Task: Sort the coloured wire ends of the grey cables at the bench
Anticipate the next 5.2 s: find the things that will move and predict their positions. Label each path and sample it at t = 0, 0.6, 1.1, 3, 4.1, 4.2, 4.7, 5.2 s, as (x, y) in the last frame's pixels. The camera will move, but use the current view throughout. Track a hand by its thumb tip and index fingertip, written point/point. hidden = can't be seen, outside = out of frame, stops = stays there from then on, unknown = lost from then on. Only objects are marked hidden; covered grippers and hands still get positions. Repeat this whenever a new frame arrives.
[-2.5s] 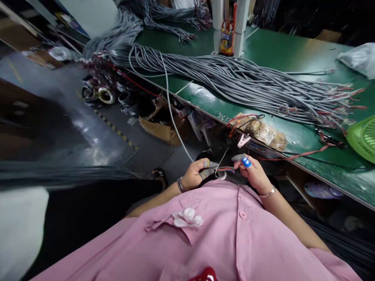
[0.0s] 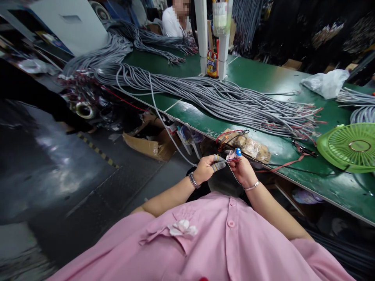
grey cable with coloured wire ends: (161, 119) (161, 118) (162, 121) (153, 125) stops
grey cable with coloured wire ends: hidden hidden hidden hidden (221, 96) (211, 58) (203, 133) (172, 146)
thin black test lead: (271, 165) (272, 165) (272, 166) (318, 157) (321, 157) (318, 156) (319, 158) hidden
left hand: (225, 166)/(225, 164) (226, 174)/(225, 172) (217, 186)/(217, 183) (215, 140)/(216, 135) (221, 96)/(218, 99) (215, 72)/(214, 78) (244, 200)/(242, 197) (206, 198)/(202, 203)
right hand: (236, 150)/(233, 158) (240, 152)/(231, 157) (243, 155)/(234, 161) (299, 153)/(287, 152) (302, 152)/(290, 150) stops

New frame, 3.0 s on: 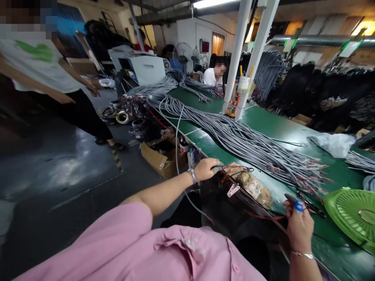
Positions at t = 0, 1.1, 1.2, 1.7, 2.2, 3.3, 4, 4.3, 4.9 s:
grey cable with coloured wire ends: hidden (233, 135) (231, 112) (213, 162) (184, 166) (195, 156) (193, 155) (192, 155) (181, 156)
thin black test lead: (316, 214) (321, 215) (318, 214) (318, 216) hidden (259, 213) (254, 206) (253, 204) (255, 207)
left hand: (220, 170)/(222, 166) (233, 136)/(230, 137) (232, 121)/(230, 123) (235, 235)/(234, 233) (199, 227)/(193, 233) (204, 195)/(204, 199) (198, 196)/(197, 203) (196, 208)/(197, 216) (206, 205)/(204, 203)

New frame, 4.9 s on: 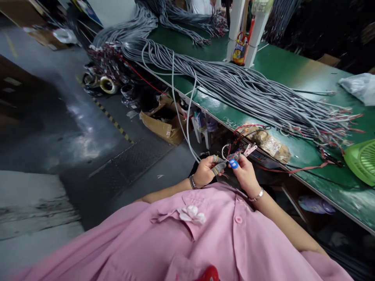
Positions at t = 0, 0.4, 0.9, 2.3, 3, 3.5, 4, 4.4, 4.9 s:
grey cable with coloured wire ends: (188, 119) (194, 119) (193, 118) (201, 118) (202, 118) (203, 123) (201, 117) (203, 121) (198, 122)
thin black test lead: (281, 166) (283, 166) (286, 166) (286, 168) (289, 170) (285, 169) (286, 168) (286, 170) (289, 172)
left hand: (225, 167)/(222, 165) (225, 160)/(221, 162) (219, 155)/(218, 155) (212, 161)/(214, 168) (216, 170)/(217, 173) (197, 154)/(193, 162) (213, 165)/(213, 171) (226, 188)/(224, 187) (232, 184)/(230, 181)
right hand: (231, 162)/(231, 164) (229, 173)/(234, 179) (242, 165)/(238, 172) (225, 167)/(224, 156) (222, 172)/(220, 171) (235, 179)/(237, 185) (222, 171)/(218, 161) (234, 183)/(235, 187) (252, 170)/(251, 180)

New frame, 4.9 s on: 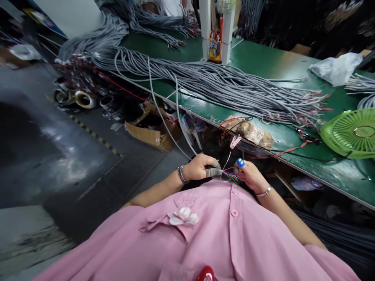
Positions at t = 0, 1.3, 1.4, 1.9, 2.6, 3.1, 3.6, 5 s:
left hand: (220, 175)/(219, 173) (225, 154)/(223, 153) (227, 152)/(225, 152) (230, 156)/(227, 156) (228, 177)/(225, 175) (223, 155)/(221, 156) (229, 151)/(226, 152) (222, 170)/(222, 170)
right hand: (238, 159)/(239, 169) (243, 137)/(237, 146) (240, 135)/(235, 143) (239, 134)/(237, 143) (246, 139)/(236, 147) (239, 136)/(234, 145) (239, 136)/(234, 144) (248, 150)/(237, 153)

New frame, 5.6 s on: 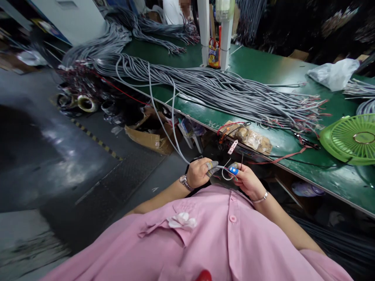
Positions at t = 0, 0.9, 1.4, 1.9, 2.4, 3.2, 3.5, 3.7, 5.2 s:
grey cable with coloured wire ends: (173, 126) (170, 113) (172, 112) (175, 113) (179, 116) (179, 112) (181, 112) (181, 113) (169, 126)
thin black test lead: (272, 158) (269, 156) (270, 155) (272, 156) (275, 158) (271, 156) (272, 157) (271, 157) (302, 138)
left hand: (214, 170)/(216, 165) (221, 157)/(221, 157) (225, 160)/(225, 160) (224, 167)/(221, 170) (219, 163)/(216, 167) (225, 156)/(223, 158) (224, 158)/(222, 163) (222, 163)/(220, 167) (222, 101)/(216, 102)
right hand: (231, 169)/(232, 172) (237, 142)/(234, 150) (236, 143)/(232, 149) unknown

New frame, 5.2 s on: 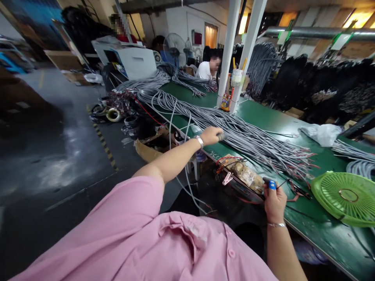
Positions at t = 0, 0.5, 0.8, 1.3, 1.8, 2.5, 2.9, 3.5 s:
grey cable with coloured wire ends: (221, 136) (200, 154) (185, 159) (179, 161) (179, 158) (182, 156) (184, 150) (184, 150)
thin black test lead: (287, 182) (289, 191) (283, 189) (253, 192) (253, 191) (253, 191) (246, 188) (247, 190)
left hand: (223, 138)/(219, 138) (236, 223)/(234, 221) (221, 205)/(217, 212) (208, 204)/(207, 206) (208, 196)/(206, 200) (205, 187)/(204, 188) (190, 182)/(192, 187) (192, 188)/(193, 190)
right hand: (271, 183)/(265, 183) (275, 184)/(270, 183) (270, 184)/(267, 183) (205, 200)/(210, 199) (212, 191)/(213, 193) (203, 210)/(198, 205) (200, 185)/(203, 182) (197, 182)/(202, 180)

